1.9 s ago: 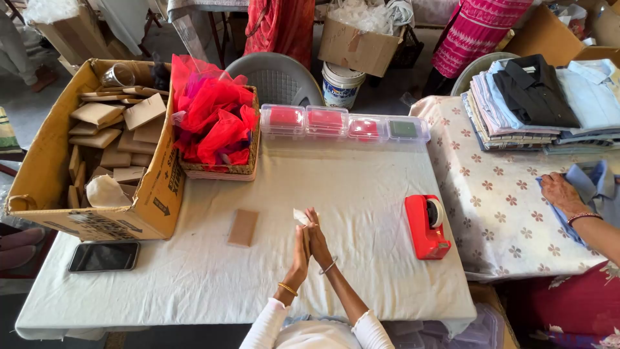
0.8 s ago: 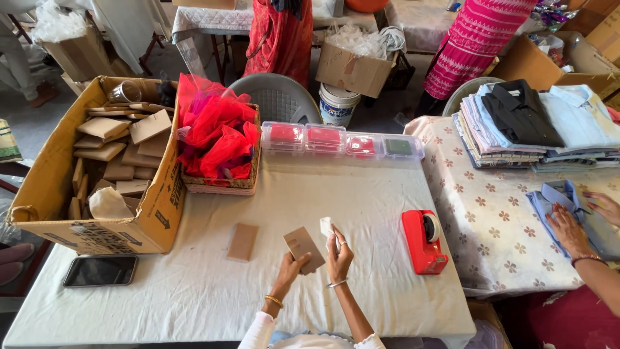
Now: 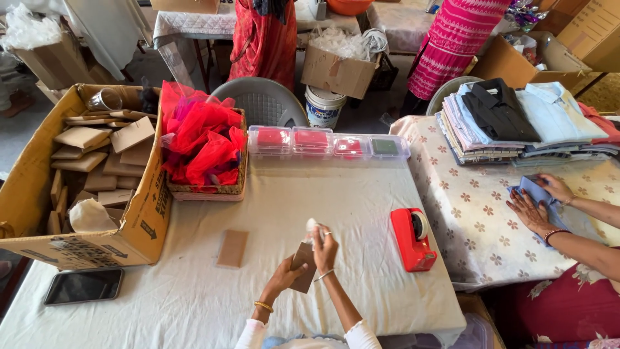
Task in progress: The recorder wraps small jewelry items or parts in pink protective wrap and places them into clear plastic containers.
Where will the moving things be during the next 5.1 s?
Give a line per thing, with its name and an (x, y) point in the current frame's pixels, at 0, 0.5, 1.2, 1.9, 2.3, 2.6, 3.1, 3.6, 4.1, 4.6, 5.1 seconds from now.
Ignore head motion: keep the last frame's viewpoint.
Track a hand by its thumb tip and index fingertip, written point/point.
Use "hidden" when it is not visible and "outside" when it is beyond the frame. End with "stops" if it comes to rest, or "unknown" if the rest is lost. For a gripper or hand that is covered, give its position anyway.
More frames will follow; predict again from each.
flat brown rectangular box: (303, 268) (299, 278) (302, 276) (305, 278) (303, 275) (303, 278) (301, 267) (299, 256) (291, 232) (300, 246) (303, 242)
small white wiping cloth: (311, 228) (299, 241) (306, 249) (307, 247) (299, 235) (299, 243) (306, 235) (302, 240) (302, 235) (310, 234) (292, 236)
left hand: (307, 265)/(307, 259) (308, 257)/(300, 264) (307, 284)/(304, 262) (305, 278)/(301, 269) (301, 262)/(299, 254) (306, 267)/(300, 259) (295, 249)/(287, 246) (291, 238)/(291, 240) (290, 233)/(289, 234) (299, 243)/(294, 238) (291, 239)/(303, 230)
right hand: (315, 227)/(313, 224) (300, 244)/(297, 238) (306, 247)/(303, 239) (308, 246)/(304, 244) (305, 244)/(306, 228) (303, 242)/(306, 246) (309, 242)/(309, 228) (308, 243)/(313, 226) (307, 241)/(312, 224) (314, 240)/(319, 225) (294, 244)/(295, 223)

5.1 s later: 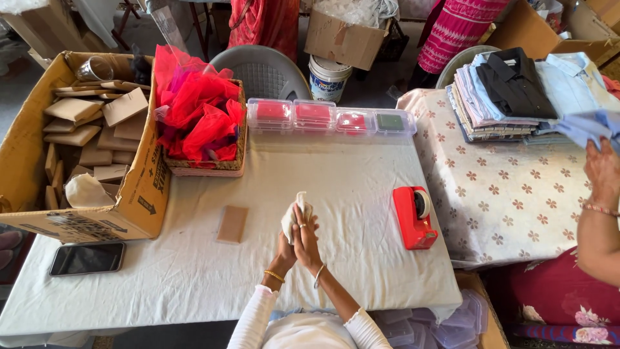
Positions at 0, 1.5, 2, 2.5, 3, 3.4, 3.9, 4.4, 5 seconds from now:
flat brown rectangular box: (304, 223) (295, 222) (293, 218) (292, 214) (289, 232) (298, 242) stops
small white wiping cloth: (293, 217) (287, 210) (282, 211) (288, 211) (291, 211) (303, 204) (304, 204) (304, 209) (301, 201)
left hand: (292, 219)/(304, 210) (284, 220)/(298, 214) (283, 220)/(298, 214) (277, 211)/(295, 209) (276, 216)/(296, 215) (289, 223)/(305, 222) (292, 222)/(307, 223) (295, 219)/(309, 220) (295, 224)/(310, 232)
right hand: (295, 225)/(296, 205) (286, 218)/(286, 201) (277, 226)/(281, 207) (286, 227)/(287, 207) (288, 226)/(287, 210) (305, 214)/(303, 199) (305, 212)/(306, 198) (304, 217)/(304, 202) (301, 207)/(298, 197)

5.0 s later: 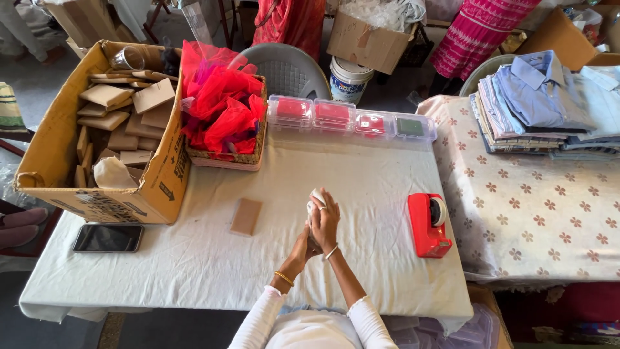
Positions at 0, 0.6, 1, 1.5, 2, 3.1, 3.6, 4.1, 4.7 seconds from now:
flat brown rectangular box: (312, 238) (314, 239) (303, 228) (300, 217) (305, 226) (300, 209) (301, 219) (313, 230) (302, 232)
small white wiping cloth: (315, 201) (321, 214) (306, 206) (303, 210) (312, 206) (308, 209) (316, 211) (327, 205) (317, 202)
left hand: (307, 224)/(321, 232) (308, 223)/(321, 232) (293, 214)/(304, 222) (291, 211)/(303, 211) (299, 215)/(306, 215) (293, 212)/(296, 205) (304, 218)/(301, 214) (314, 223)/(310, 217) (299, 214)/(320, 216)
right hand: (314, 207)/(311, 196) (325, 211)/(323, 209) (303, 218)/(305, 202) (304, 217)/(305, 202) (314, 214)/(314, 201) (309, 220)/(313, 202) (315, 219)/(320, 208) (331, 212)/(325, 203) (314, 208)/(321, 192)

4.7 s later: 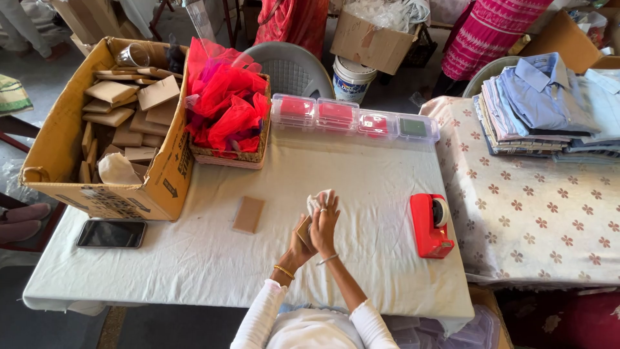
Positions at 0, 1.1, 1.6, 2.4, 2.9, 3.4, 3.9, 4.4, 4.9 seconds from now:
flat brown rectangular box: (304, 232) (307, 216) (308, 228) (321, 213) (314, 218) (313, 216) (313, 218) (314, 219) (317, 214)
small white wiping cloth: (320, 202) (300, 222) (317, 212) (309, 208) (304, 209) (300, 209) (307, 213) (306, 212) (302, 211)
left hand: (302, 214)/(322, 216) (296, 211)/(308, 208) (304, 217)/(318, 218) (304, 216)/(317, 215) (299, 219)/(311, 217) (299, 217)/(310, 215) (300, 220)/(313, 217) stops
right hand: (317, 208)/(324, 192) (301, 220)/(298, 205) (314, 215)/(318, 204) (313, 212)/(308, 201) (305, 217)/(304, 204) (302, 215)/(300, 203) (306, 222)/(304, 210) (305, 220)/(303, 209) (306, 218)/(306, 202)

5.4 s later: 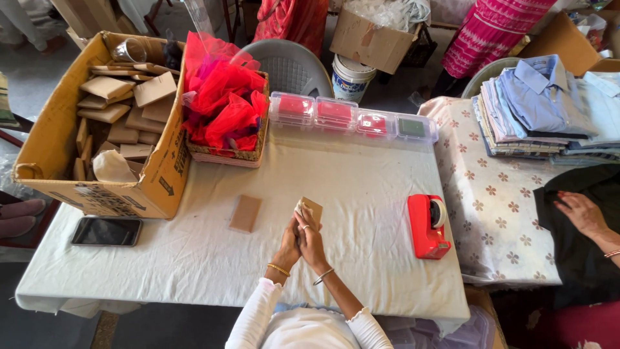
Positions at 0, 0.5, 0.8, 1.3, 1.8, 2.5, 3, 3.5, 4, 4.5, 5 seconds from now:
flat brown rectangular box: (310, 214) (299, 213) (306, 228) (301, 225) (305, 223) (314, 242) (307, 232) (312, 234) (310, 243) (304, 238) (308, 234)
small white wiping cloth: (299, 209) (288, 214) (309, 207) (305, 207) (312, 205) (322, 212) (320, 211) (325, 214) (321, 212) (316, 211) (327, 216)
left hand: (294, 214)/(310, 212) (284, 214)/(299, 211) (297, 223)/(313, 221) (293, 222)/(307, 219) (297, 219)/(311, 216) (312, 225)/(320, 233) (303, 225)/(307, 223) (309, 230)/(312, 228) (315, 237)/(320, 229) (306, 227)/(309, 226) (308, 227)/(307, 227)
right hand: (299, 224)/(295, 210) (292, 231)/(284, 216) (311, 217)/(308, 204) (306, 219)/(304, 206) (311, 216)/(310, 203) (323, 212)/(320, 211) (312, 220)/(317, 207) (324, 218)/(325, 211) (320, 217)/(318, 222) (314, 224)/(316, 208) (330, 217)/(329, 214)

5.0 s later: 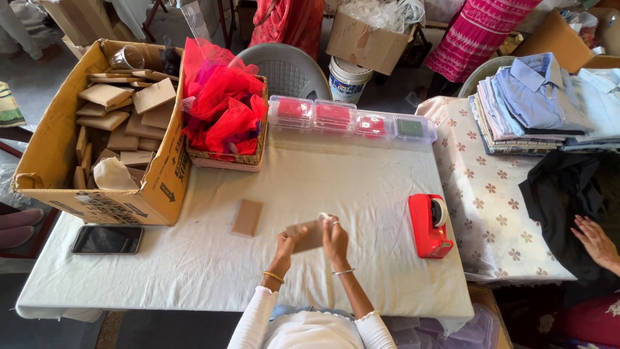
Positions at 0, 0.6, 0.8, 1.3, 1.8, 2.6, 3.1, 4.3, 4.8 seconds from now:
flat brown rectangular box: (305, 236) (301, 223) (304, 226) (311, 219) (298, 224) (304, 230) (304, 228) (302, 219) (304, 222)
small white wiping cloth: (324, 218) (323, 215) (325, 215) (337, 219) (315, 216) (315, 215) (315, 214) (285, 223) (288, 218)
left hand: (304, 229)/(304, 229) (298, 212)/(299, 216) (304, 215)/(302, 217) (311, 223)/(305, 215) (306, 222)/(307, 222) (305, 229)/(307, 228) (286, 217)/(309, 214) (289, 214)/(309, 214) (292, 224)/(305, 218)
right hand: (327, 219)/(326, 216) (321, 222)/(325, 207) (324, 221)/(324, 213) (335, 220)/(336, 218) (316, 224)/(317, 207) (321, 220)/(316, 218) (311, 229)/(320, 205) (291, 234)/(287, 215) (293, 226)/(292, 208)

